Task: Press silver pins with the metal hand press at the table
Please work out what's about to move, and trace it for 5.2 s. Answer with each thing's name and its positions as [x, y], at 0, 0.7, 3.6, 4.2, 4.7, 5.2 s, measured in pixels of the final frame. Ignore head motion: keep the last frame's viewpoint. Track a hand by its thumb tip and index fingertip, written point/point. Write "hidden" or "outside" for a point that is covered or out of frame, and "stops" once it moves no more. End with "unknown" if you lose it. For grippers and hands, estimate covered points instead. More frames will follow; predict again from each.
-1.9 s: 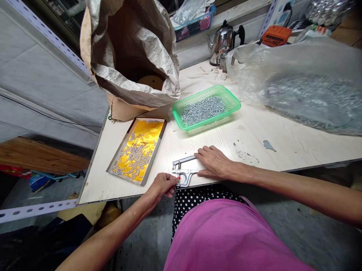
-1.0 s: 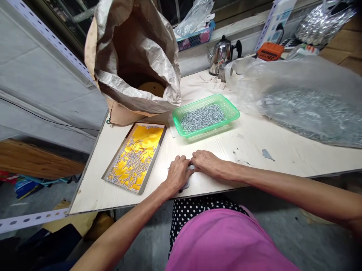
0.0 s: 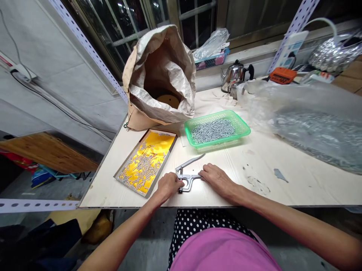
metal hand press pliers: [188, 176] [191, 171] [197, 166] [191, 170] [192, 171] [192, 185]
left hand: [182, 183]/[179, 186] [157, 144]/[158, 147] unknown
right hand: [202, 177]/[202, 179] [207, 174]/[208, 178] [173, 187]/[171, 182] [211, 177]/[207, 172] [215, 176]/[210, 178] [217, 183]/[214, 188]

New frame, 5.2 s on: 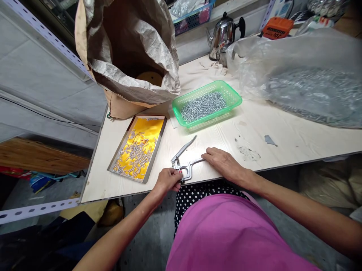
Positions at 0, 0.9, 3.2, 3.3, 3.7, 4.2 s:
metal hand press pliers: [186, 165] [188, 166] hidden [204, 165] [192, 160] [191, 157]
right hand: [210, 159]/[207, 164] [193, 146]/[195, 148] unknown

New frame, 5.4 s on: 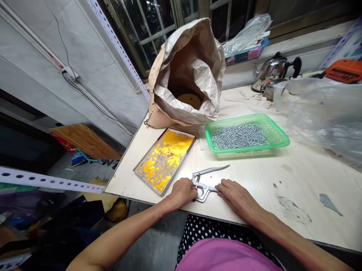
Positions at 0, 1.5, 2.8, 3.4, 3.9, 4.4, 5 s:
metal hand press pliers: [204, 186] [202, 186] [204, 186] [204, 192] [203, 192] [206, 195] [207, 194]
left hand: [192, 194]/[193, 195] [174, 145]/[174, 148] [196, 190]/[194, 196] [196, 202]/[195, 205] [196, 203]/[195, 205] [197, 202]/[195, 205] [197, 196]/[194, 198]
right hand: [219, 191]/[219, 194] [219, 190]/[219, 193] [219, 192]/[219, 192] [217, 176]/[211, 169] [215, 172]/[215, 175] [223, 206]/[216, 179] [223, 201]/[214, 183]

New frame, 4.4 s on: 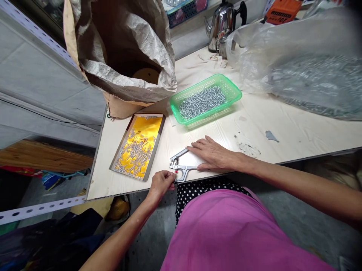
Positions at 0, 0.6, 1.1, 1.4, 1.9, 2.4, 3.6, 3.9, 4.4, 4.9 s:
metal hand press pliers: [182, 166] [182, 165] [189, 158] [190, 157] [181, 155] [179, 154] [182, 162] stops
left hand: [177, 175]/[176, 178] [174, 170]/[173, 173] [193, 162]/[190, 147] [193, 156]/[190, 152] [204, 167]/[201, 154] [213, 176]/[209, 167] [149, 139]/[152, 140] [165, 149]/[166, 150] [180, 170]/[178, 173] [182, 171]/[178, 176]
right hand: [198, 169]/[188, 150] [197, 165]/[186, 153] [199, 161]/[192, 147] [197, 150]/[196, 149] [197, 143]/[196, 142] [178, 170]/[180, 173] [190, 165]/[189, 164] [196, 160]/[197, 162] [200, 159]/[198, 163] [201, 160]/[197, 163]

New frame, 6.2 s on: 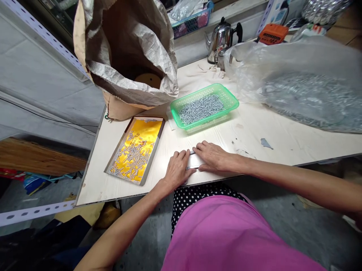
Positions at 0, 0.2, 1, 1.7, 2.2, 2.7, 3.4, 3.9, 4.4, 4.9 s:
metal hand press pliers: [190, 163] [191, 161] [180, 163] [175, 173] [182, 166] [185, 166] stops
left hand: [195, 169]/[191, 151] [194, 164]/[191, 155] [211, 180]/[205, 165] [147, 158]/[150, 156] [149, 146]/[153, 148] [157, 152]/[160, 150] [182, 173]/[177, 177] [184, 176]/[177, 180] [184, 176]/[174, 180] [185, 179]/[175, 183]
right hand: [199, 167]/[195, 152] [198, 160]/[198, 156] [193, 140]/[196, 142] [168, 162]/[166, 165] [191, 166]/[190, 168] [198, 168]/[196, 170] [200, 167]/[197, 170] [200, 167]/[198, 171] [200, 168]/[197, 170] [192, 166]/[190, 167]

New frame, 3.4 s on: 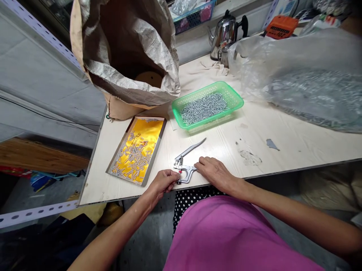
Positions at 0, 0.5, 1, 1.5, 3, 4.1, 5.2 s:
left hand: [184, 175]/[179, 178] [186, 178]/[179, 181] [186, 178]/[176, 182] [187, 181]/[177, 185] [180, 181]/[179, 184] [186, 180]/[181, 183] [192, 169]/[188, 153]
right hand: [202, 169]/[199, 171] [203, 169]/[200, 172] [202, 169]/[200, 172] [194, 167]/[193, 168] [192, 173]/[187, 166] [199, 177]/[188, 151] [195, 169]/[187, 152]

